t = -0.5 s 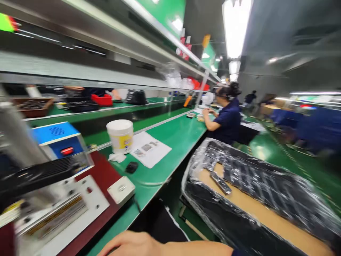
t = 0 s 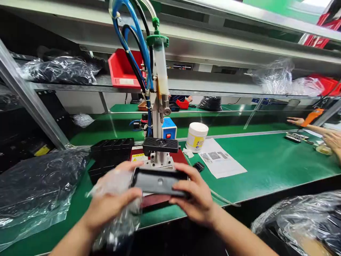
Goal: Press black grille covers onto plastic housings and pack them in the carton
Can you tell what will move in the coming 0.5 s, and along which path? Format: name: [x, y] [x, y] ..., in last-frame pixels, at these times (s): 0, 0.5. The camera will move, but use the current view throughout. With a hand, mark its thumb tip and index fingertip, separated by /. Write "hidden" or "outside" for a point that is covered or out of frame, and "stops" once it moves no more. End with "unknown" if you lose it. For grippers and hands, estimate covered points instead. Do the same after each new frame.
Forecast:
black plastic housing: [160, 183] [161, 142]
crumpled clear plastic bag: [117, 210] [132, 154]
left hand: [141, 186]/[140, 164] [149, 136]/[149, 134]
right hand: [173, 201]/[174, 190] [169, 145]/[171, 146]

